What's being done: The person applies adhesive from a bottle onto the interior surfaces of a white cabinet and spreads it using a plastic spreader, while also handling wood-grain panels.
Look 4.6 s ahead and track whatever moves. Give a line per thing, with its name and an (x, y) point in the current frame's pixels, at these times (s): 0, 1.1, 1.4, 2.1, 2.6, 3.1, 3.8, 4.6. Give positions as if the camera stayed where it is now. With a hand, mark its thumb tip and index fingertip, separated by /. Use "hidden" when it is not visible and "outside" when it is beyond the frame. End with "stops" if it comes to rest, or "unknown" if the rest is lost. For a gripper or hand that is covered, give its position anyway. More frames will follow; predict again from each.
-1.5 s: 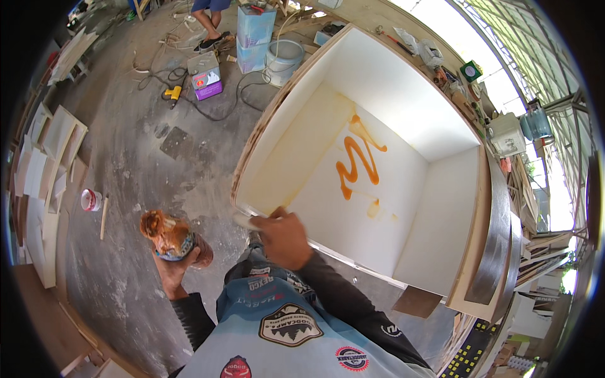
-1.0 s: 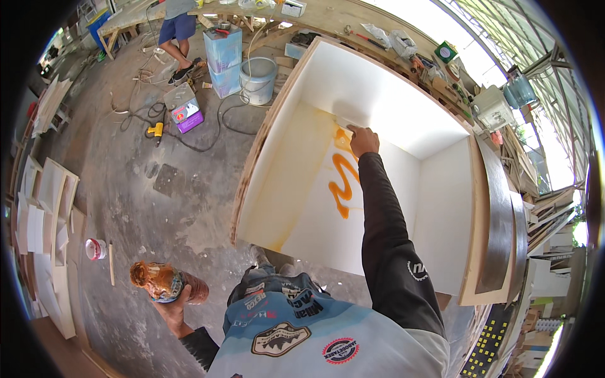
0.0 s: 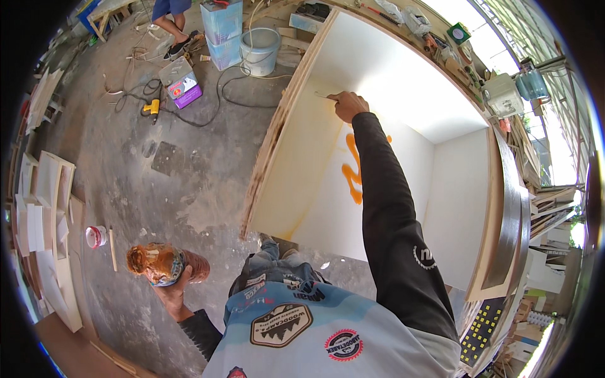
plastic bottle of amber adhesive: (166, 266) (186, 234) (190, 231) (194, 235) (197, 237) (195, 233) (193, 234) (189, 241)
white plastic spreader: (327, 96) (366, 111) (352, 100) (348, 98) (343, 101) (300, 224) (387, 123) (372, 111)
left hand: (188, 269)/(158, 250) (217, 255)/(188, 201) (218, 258)/(203, 199) (219, 259)/(209, 206) (223, 260)/(210, 211) (224, 256)/(200, 202) (217, 260)/(199, 211) (210, 267)/(194, 222)
right hand: (340, 105)/(329, 98) (379, 127)/(371, 111) (363, 110)/(358, 99) (360, 110)/(354, 100) (356, 111)/(345, 103) (316, 237)/(308, 226) (399, 139)/(394, 124) (381, 122)/(375, 109)

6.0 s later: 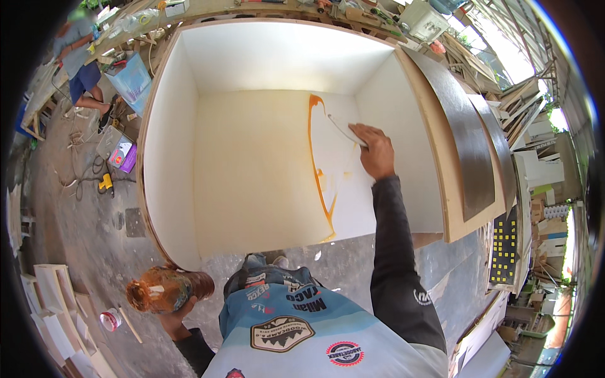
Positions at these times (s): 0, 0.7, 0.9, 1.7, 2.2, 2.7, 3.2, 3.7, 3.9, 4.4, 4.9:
plastic bottle of amber adhesive: (169, 290) (174, 301) (174, 300) (172, 297) (164, 288) (165, 290) (173, 299) stops
white plastic spreader: (347, 131) (304, 102) (302, 105) (306, 128) (331, 243) (350, 146) (334, 104) (329, 104) (330, 111) (336, 104) (332, 102)
left hand: (193, 302)/(165, 277) (199, 314)/(169, 286) (199, 313)/(167, 286) (195, 311)/(170, 285) (191, 296)/(157, 267) (189, 299)/(159, 276) (198, 313)/(167, 288) stops
right hand: (366, 144)/(353, 126) (317, 111)/(306, 99) (312, 112)/(302, 101) (326, 132)/(311, 127) (342, 253)/(331, 243) (370, 158)/(357, 140) (347, 111)/(339, 101) (338, 111)/(330, 103) (348, 115)/(336, 109) (346, 114)/(338, 104) (347, 107)/(336, 98)

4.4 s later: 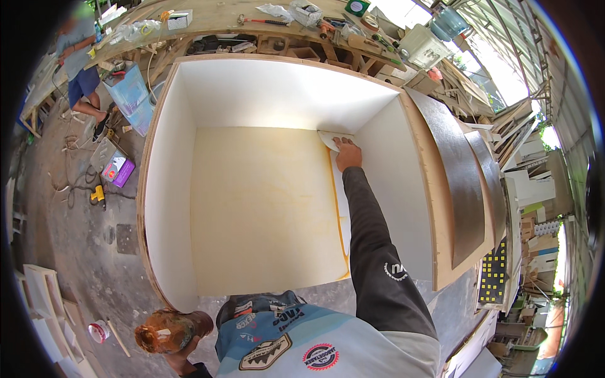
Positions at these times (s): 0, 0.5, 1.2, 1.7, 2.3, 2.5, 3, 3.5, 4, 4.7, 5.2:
plastic bottle of amber adhesive: (173, 333) (175, 331) (169, 325) (167, 321) (170, 321) (173, 324) (164, 322) (172, 324) (167, 326) stops
white plastic spreader: (333, 140) (329, 137) (340, 201) (348, 278) (340, 151) (337, 127) (266, 86) (325, 143) (327, 167) (340, 238) (232, 91)
left hand: (197, 343)/(165, 318) (199, 344)/(168, 319) (194, 332)/(164, 308) (191, 327)/(158, 302) (194, 332)/(163, 307) (198, 333)/(165, 309) (188, 332)/(160, 305) (192, 338)/(163, 311) (189, 338)/(158, 312) (186, 335)/(159, 312) (185, 331)/(160, 308)
right hand: (342, 151)/(335, 139) (344, 144)/(334, 133) (359, 208)/(346, 201) (364, 285)/(352, 276) (351, 168)/(350, 154) (345, 144)/(345, 134) (258, 108)/(270, 98) (339, 154)/(330, 142) (345, 174)/(332, 167) (348, 254)/(348, 241) (211, 111)/(234, 101)

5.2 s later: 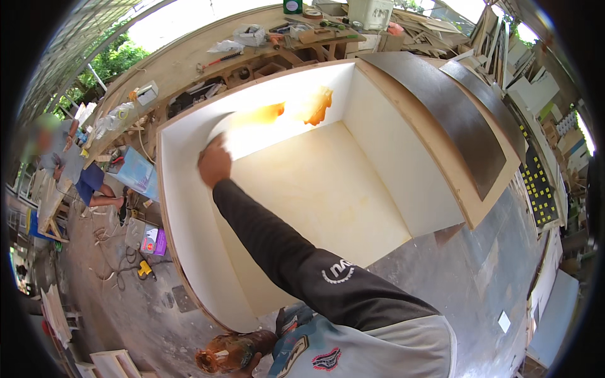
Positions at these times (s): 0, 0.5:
white plastic spreader: (220, 129) (331, 140)
right hand: (210, 154)/(226, 137) (348, 145)/(335, 136)

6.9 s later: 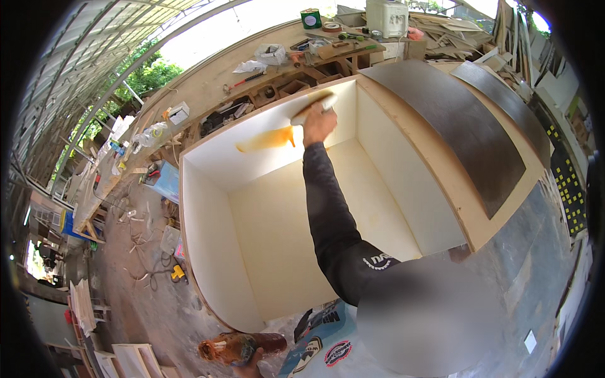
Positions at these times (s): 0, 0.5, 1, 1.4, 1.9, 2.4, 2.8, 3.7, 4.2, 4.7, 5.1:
white plastic spreader: (312, 110) (297, 162) (297, 157) (272, 109) (277, 177) (270, 162) (221, 124) (250, 180) (202, 135) (248, 189) (248, 189)
left hand: (261, 351)/(230, 341) (261, 352)/(232, 341) (262, 351)/(231, 342) (262, 353)/(233, 344) (266, 354)/(238, 344) (267, 355)/(239, 344) (267, 355)/(238, 343) (270, 356)/(244, 346) stops
right hand: (319, 105)/(318, 110) (303, 160)/(301, 161) (304, 152)/(303, 151) (272, 111)/(272, 112) (282, 176)/(282, 176) (271, 159)/(271, 158) (222, 136)/(225, 129) (250, 175)/(248, 173) (205, 147)/(203, 148) (250, 187)/(249, 187) (250, 186)/(252, 188)

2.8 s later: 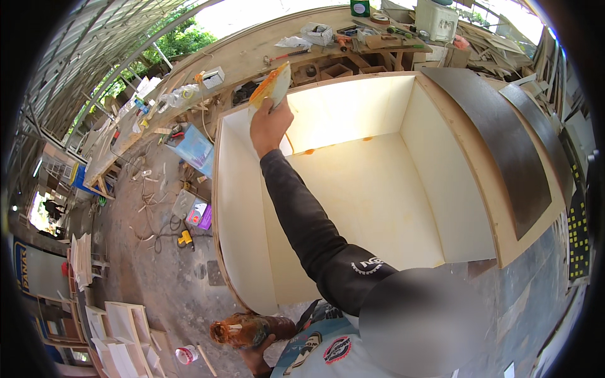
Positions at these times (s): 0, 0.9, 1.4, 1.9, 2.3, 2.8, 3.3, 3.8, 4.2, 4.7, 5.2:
white plastic spreader: (270, 91) (285, 156) (247, 98) (279, 164) (279, 165) (263, 123) (281, 140) (282, 160) (259, 188) (371, 135) (367, 145)
right hand: (270, 103)/(272, 96) (285, 150)/(283, 148) (248, 111)/(245, 113) (282, 163)/(280, 162) (281, 162)/(283, 164) (259, 120)/(261, 119) (282, 141)/(284, 133) (283, 166)/(285, 162) (270, 194)/(266, 187) (388, 148)/(385, 141) (374, 150)/(371, 149)

